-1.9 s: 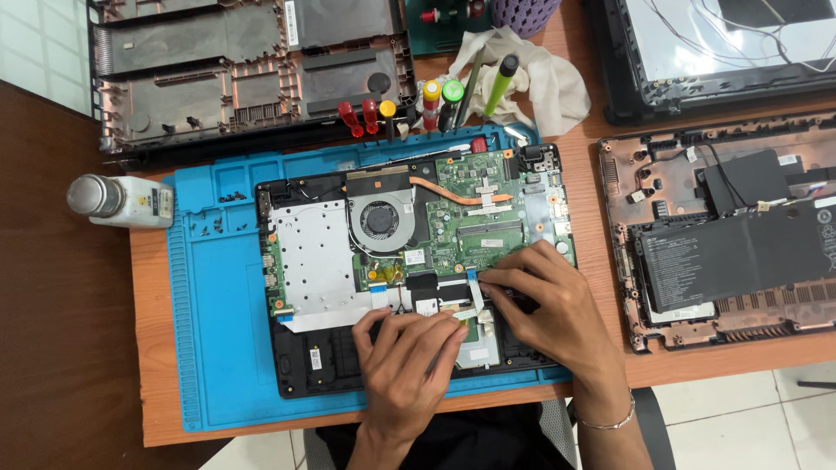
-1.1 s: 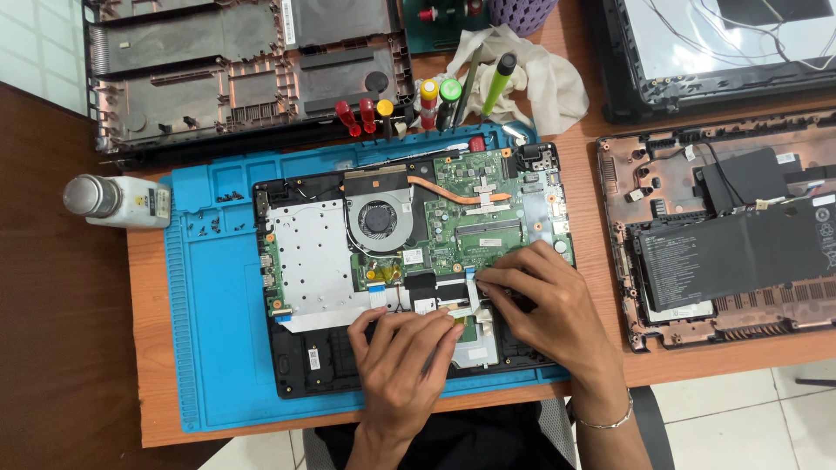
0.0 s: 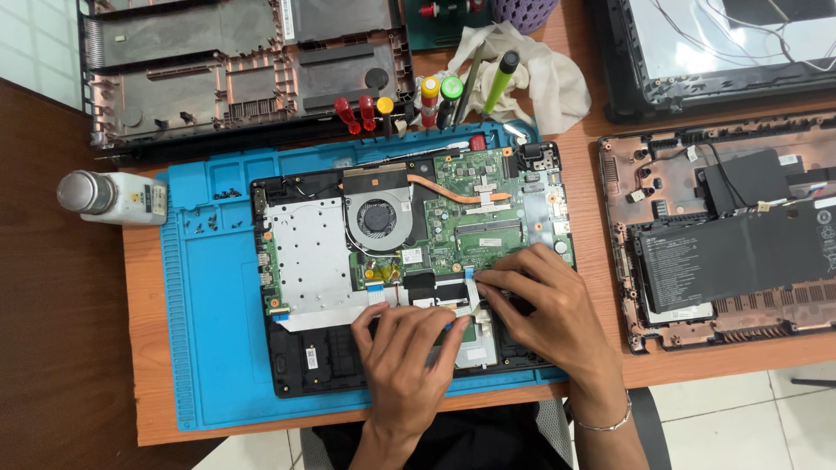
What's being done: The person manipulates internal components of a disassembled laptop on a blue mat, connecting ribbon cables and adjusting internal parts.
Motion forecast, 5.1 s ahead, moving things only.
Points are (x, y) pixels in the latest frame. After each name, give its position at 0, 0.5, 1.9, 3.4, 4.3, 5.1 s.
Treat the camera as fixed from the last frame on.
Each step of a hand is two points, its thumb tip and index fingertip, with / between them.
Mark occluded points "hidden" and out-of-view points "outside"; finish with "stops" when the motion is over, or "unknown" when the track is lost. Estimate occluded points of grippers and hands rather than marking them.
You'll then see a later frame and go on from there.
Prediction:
left hand: (463, 323)/(449, 314) (464, 324)/(450, 317) (462, 320)/(446, 317) (464, 292)/(464, 279) (475, 304)/(462, 279) (466, 296)/(463, 279)

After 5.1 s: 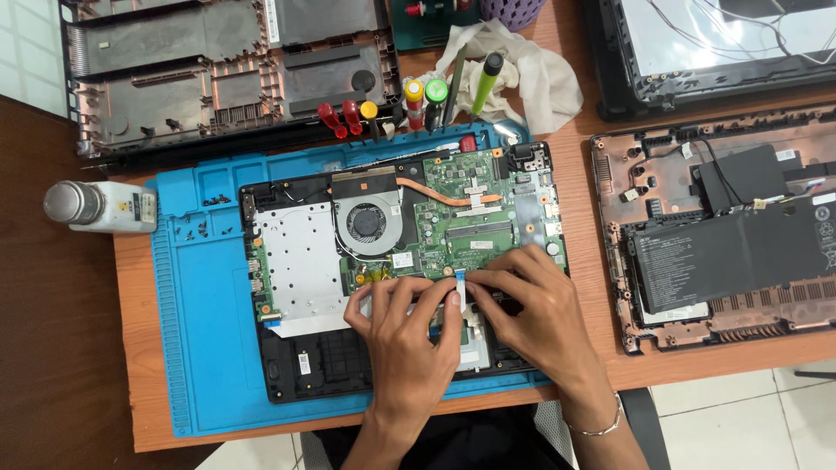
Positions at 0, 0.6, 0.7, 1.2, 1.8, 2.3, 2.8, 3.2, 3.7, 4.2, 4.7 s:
narrow white ribbon cable with blue ends: (462, 298) (463, 298) (463, 298) (462, 299) (462, 298) (463, 299) (463, 300) (463, 306) (451, 317) (444, 315) (445, 320)
left hand: (456, 299)/(452, 283) (457, 304)/(453, 282) (457, 304)/(453, 282) (458, 290)/(446, 278) (461, 289)/(446, 276) (460, 289)/(446, 276) (459, 290)/(446, 274) (427, 295)/(435, 274) (427, 344)/(427, 313) stops
right hand: (475, 288)/(471, 272) (477, 290)/(470, 275) (475, 288)/(471, 274) (473, 288)/(471, 274) (474, 288)/(472, 274) (473, 286)/(469, 265) (475, 286)/(469, 272) (475, 290)/(467, 273) (455, 331)/(451, 308) (461, 327)/(458, 318) (460, 329)/(456, 317)

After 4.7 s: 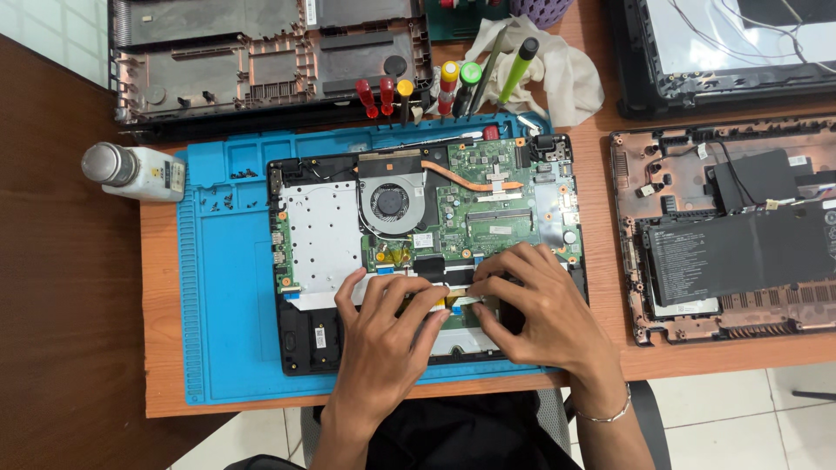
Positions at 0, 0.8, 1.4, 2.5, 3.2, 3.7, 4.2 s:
narrow white ribbon cable with blue ends: (464, 299) (462, 295) (459, 293) (478, 288) stops
left hand: (444, 316)/(443, 294) (444, 304)/(442, 291) (436, 316)/(448, 316) (432, 306)/(446, 306) (431, 307)/(444, 304) (425, 312)/(446, 304) (432, 312)/(446, 311)
right hand: (478, 308)/(475, 297) (478, 307)/(482, 297) (475, 305)/(479, 297) (467, 335)/(459, 313) (462, 330)/(461, 309) (467, 330)/(472, 313) (472, 328)/(475, 310)

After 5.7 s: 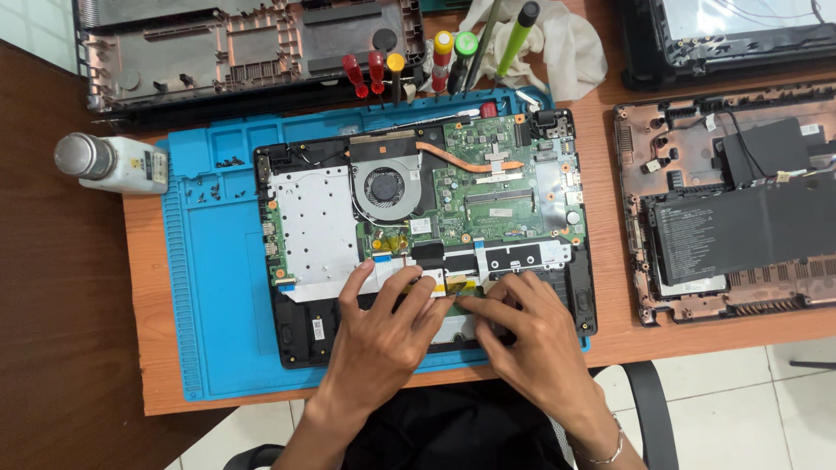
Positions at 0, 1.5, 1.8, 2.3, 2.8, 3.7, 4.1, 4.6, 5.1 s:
narrow white ribbon cable with blue ends: (481, 275) (461, 282) stops
left hand: (434, 313)/(447, 297) (432, 313)/(439, 306) (429, 312)/(441, 301) (440, 308)/(444, 295) (443, 304)/(444, 295) (447, 304)/(443, 295) (451, 302)/(445, 292) stops
right hand: (479, 320)/(465, 299) (468, 297)/(469, 280) stops

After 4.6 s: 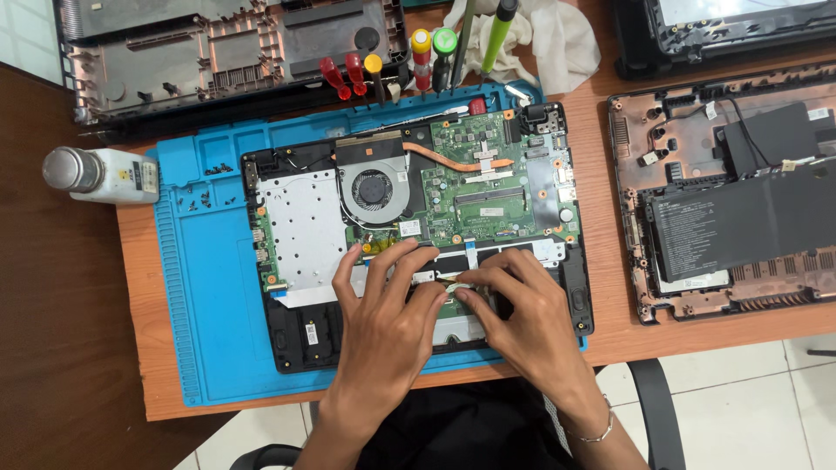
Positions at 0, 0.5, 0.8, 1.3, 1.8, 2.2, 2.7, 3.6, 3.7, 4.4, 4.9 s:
left hand: (445, 299)/(439, 291) (443, 298)/(439, 292) (436, 298)/(439, 289) (438, 298)/(435, 290) (438, 299)/(437, 290) (424, 303)/(436, 292) (436, 298)/(437, 291) (416, 304)/(442, 281) (419, 303)/(443, 280) (421, 307)/(445, 284) (443, 300)/(439, 292)

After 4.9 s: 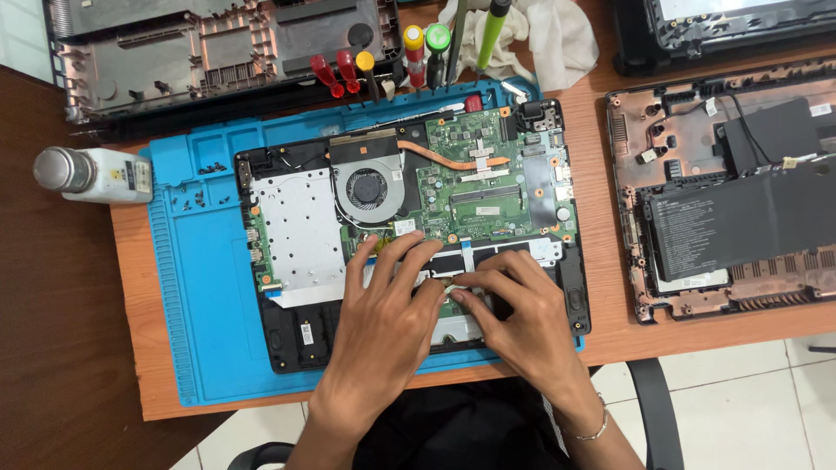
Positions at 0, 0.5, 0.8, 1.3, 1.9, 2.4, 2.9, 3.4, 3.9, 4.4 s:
left hand: (438, 300)/(434, 292) (420, 305)/(438, 286) (425, 304)/(432, 295) (440, 297)/(434, 290) (437, 294)/(430, 290) (439, 294)/(430, 292) (432, 296)/(431, 289) (435, 299)/(431, 292) (439, 297)/(431, 290) (427, 298)/(432, 288)

